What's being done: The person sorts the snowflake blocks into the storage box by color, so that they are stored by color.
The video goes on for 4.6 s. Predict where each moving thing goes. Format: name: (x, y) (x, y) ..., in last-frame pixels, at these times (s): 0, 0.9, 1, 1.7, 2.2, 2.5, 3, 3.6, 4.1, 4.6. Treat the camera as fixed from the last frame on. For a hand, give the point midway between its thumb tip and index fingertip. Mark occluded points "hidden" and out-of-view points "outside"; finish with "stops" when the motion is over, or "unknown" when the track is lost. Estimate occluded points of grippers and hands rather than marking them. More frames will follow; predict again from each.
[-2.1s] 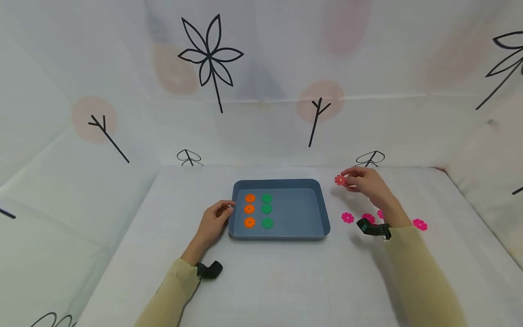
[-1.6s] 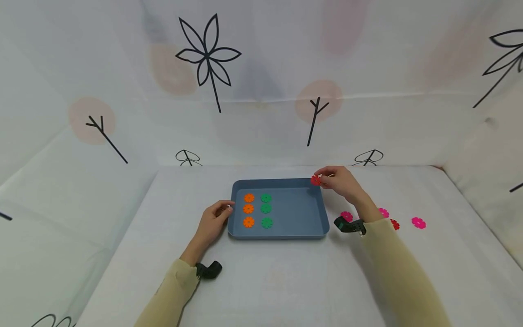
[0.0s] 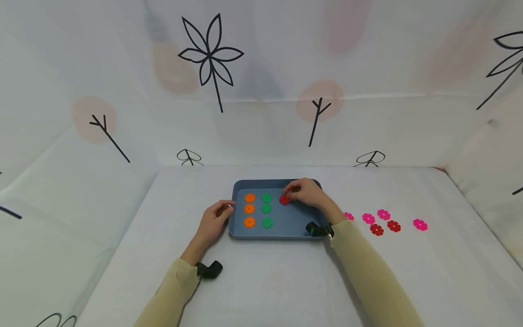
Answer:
right hand: (295, 195) (293, 197) (293, 197) (293, 192) (318, 183) (347, 191) (384, 216) (406, 227) stops

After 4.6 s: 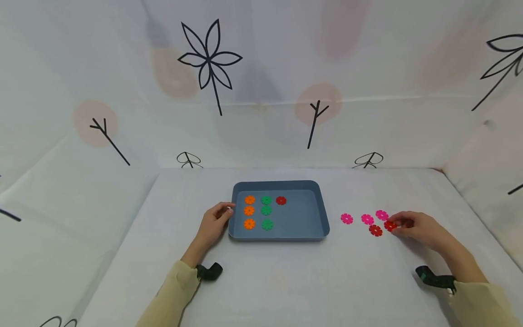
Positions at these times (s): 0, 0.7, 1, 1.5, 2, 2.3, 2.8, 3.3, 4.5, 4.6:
red snowflake block: (391, 225) (392, 226) (394, 226) (386, 219) (356, 214) (342, 209) (319, 199) (303, 197) (287, 205) (287, 206)
right hand: (400, 229) (401, 229) (404, 227) (395, 218) (367, 212) (352, 207) (330, 198) (312, 194) (296, 201) (295, 202)

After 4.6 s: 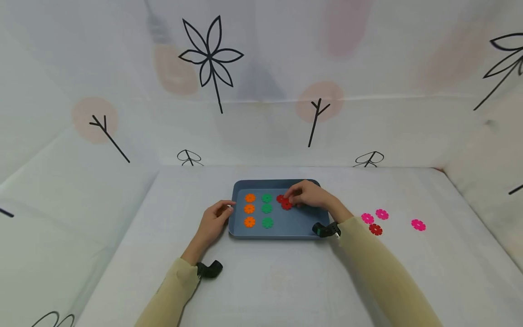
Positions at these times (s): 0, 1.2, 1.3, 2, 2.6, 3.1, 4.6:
right hand: (295, 200) (291, 204) (291, 204) (293, 197) (335, 185) (373, 207) (385, 230)

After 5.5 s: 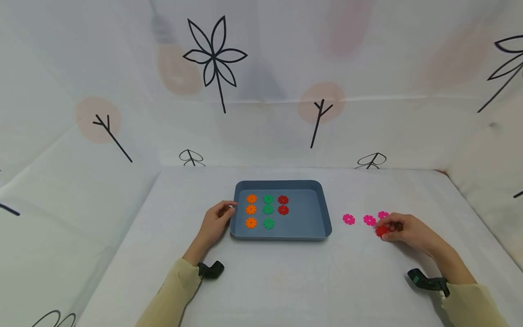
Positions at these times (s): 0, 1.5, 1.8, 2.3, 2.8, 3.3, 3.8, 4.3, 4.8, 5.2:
red snowflake block: (382, 232) (363, 219) (355, 214) (339, 203) (319, 196) (302, 202) (291, 210) (292, 216) stops
right hand: (388, 233) (369, 213) (363, 209) (348, 200) (327, 194) (310, 199) (299, 206) (299, 211) stops

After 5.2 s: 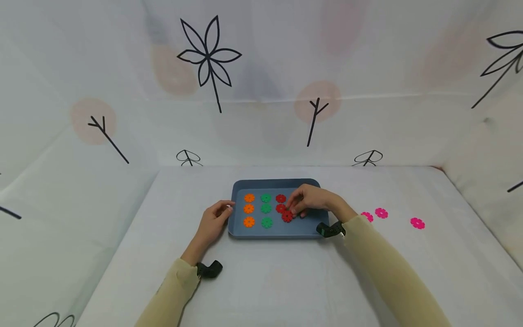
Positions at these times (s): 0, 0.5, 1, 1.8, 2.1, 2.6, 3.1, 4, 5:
right hand: (297, 212) (295, 214) (295, 213) (316, 189) (337, 192) (385, 199) (420, 212) (421, 220) (419, 219)

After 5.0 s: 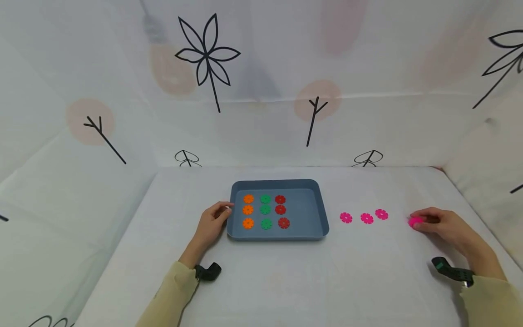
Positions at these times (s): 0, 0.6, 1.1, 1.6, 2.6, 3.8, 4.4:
pink snowflake block: (416, 222) (417, 221) (403, 212) (378, 199) (327, 183) (296, 189) (295, 192)
right hand: (420, 220) (426, 219) (414, 207) (388, 198) (338, 181) (305, 187) (305, 188)

